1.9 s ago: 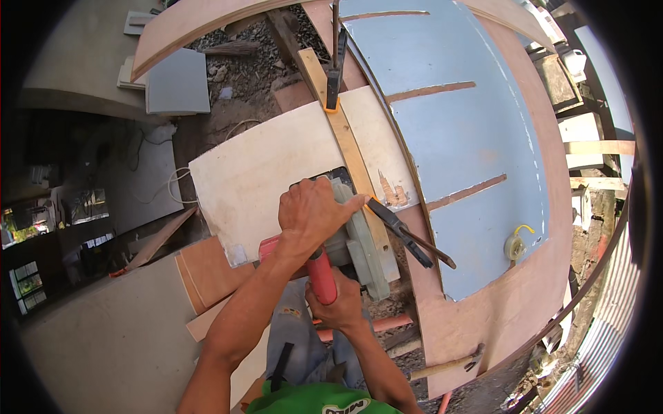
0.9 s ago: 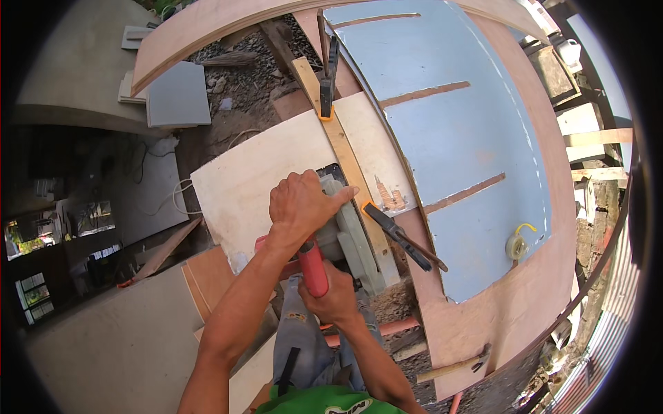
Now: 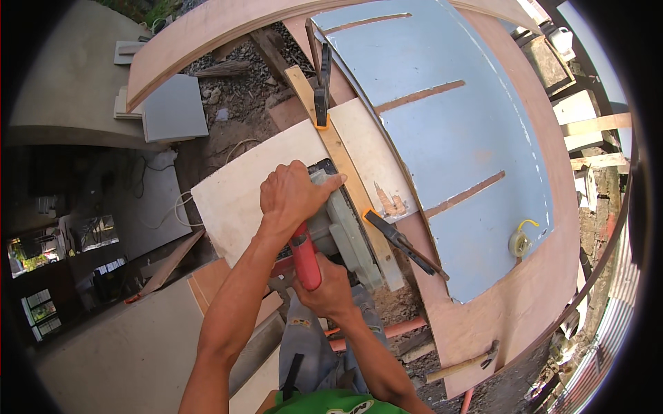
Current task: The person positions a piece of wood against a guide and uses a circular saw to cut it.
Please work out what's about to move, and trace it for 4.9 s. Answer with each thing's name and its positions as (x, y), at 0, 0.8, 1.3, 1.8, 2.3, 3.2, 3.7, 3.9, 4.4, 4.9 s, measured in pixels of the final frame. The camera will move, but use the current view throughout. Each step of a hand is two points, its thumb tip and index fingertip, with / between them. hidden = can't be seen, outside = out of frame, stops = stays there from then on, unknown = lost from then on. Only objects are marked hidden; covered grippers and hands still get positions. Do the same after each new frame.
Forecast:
red and gray circular saw: (316, 230) (311, 220) (307, 214) (302, 208) (297, 204) (294, 192) (292, 184) (290, 181) (286, 176) (285, 171)
cream plywood piece: (249, 202) (249, 202) (249, 202) (249, 202) (249, 202) (249, 202) (249, 202) (249, 202) (249, 202) (237, 216)
left hand: (343, 182)/(299, 186) (336, 166)/(291, 173) (309, 180)/(288, 175) (297, 180)/(280, 177) (296, 173)/(280, 170) (294, 160)/(279, 154) (290, 152)/(276, 146) (288, 149)/(275, 147) (214, 152)/(200, 146) (223, 225)/(232, 231)
right hand: (296, 274)/(303, 262) (289, 262)/(297, 249) (287, 258)/(296, 247) (287, 249)/(297, 243) (286, 243)/(298, 238) (283, 230)/(293, 223) (280, 224)/(290, 218) (280, 221)/(288, 214) (278, 213)/(286, 206) (276, 210)/(284, 202)

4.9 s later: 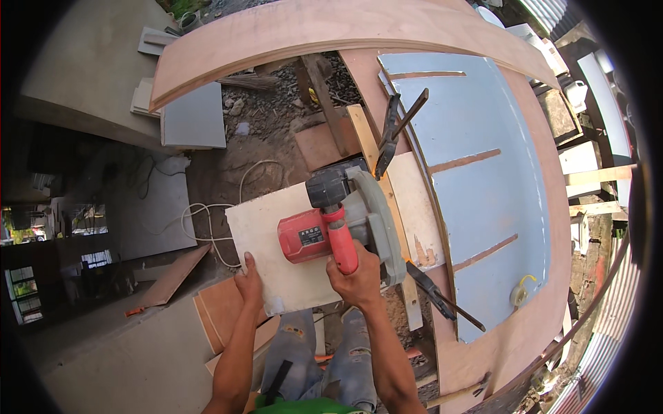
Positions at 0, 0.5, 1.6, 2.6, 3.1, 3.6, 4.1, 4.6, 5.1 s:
red and gray circular saw: (343, 221) (338, 213) (324, 196) (324, 272) (367, 271) (373, 257) (373, 249) (367, 251) (369, 264)
cream plywood piece: (277, 254) (277, 252) (281, 250) (214, 264) (237, 289) (237, 283) (235, 282) (241, 277) (231, 302)
left hand: (249, 254)/(254, 259) (248, 252)/(254, 270) (249, 249)/(255, 269) (198, 269)/(191, 275) (221, 299)/(217, 298) (223, 298)/(219, 297) (220, 298)/(217, 299) (229, 297)/(225, 298) (229, 319)/(226, 323)
right hand: (330, 258)/(338, 251) (328, 251)/(335, 244) (327, 230)/(335, 226) (308, 291)/(315, 284) (360, 283)/(366, 276) (376, 270)/(380, 265) (377, 261)/(382, 257) (369, 265)/(378, 261) (366, 299)/(368, 299)

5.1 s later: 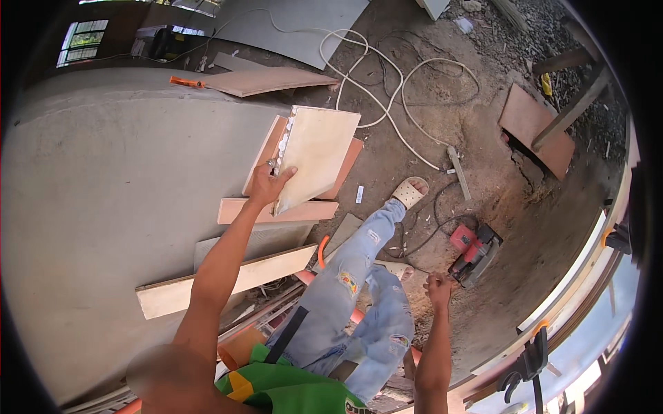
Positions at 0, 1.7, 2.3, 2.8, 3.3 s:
cream plywood piece: (314, 155) (327, 177) stops
black and orange bar clamp: (529, 362) (526, 345) (481, 395) outside outside
left hand: (295, 172)/(285, 172) (292, 123)/(282, 126) (236, 210)/(232, 212) (310, 203)/(305, 202) (484, 267)/(473, 234)
right hand: (431, 275)/(429, 274) (507, 339)/(506, 329) (459, 392)/(454, 384) (414, 413)/outside (470, 405)/(474, 405)

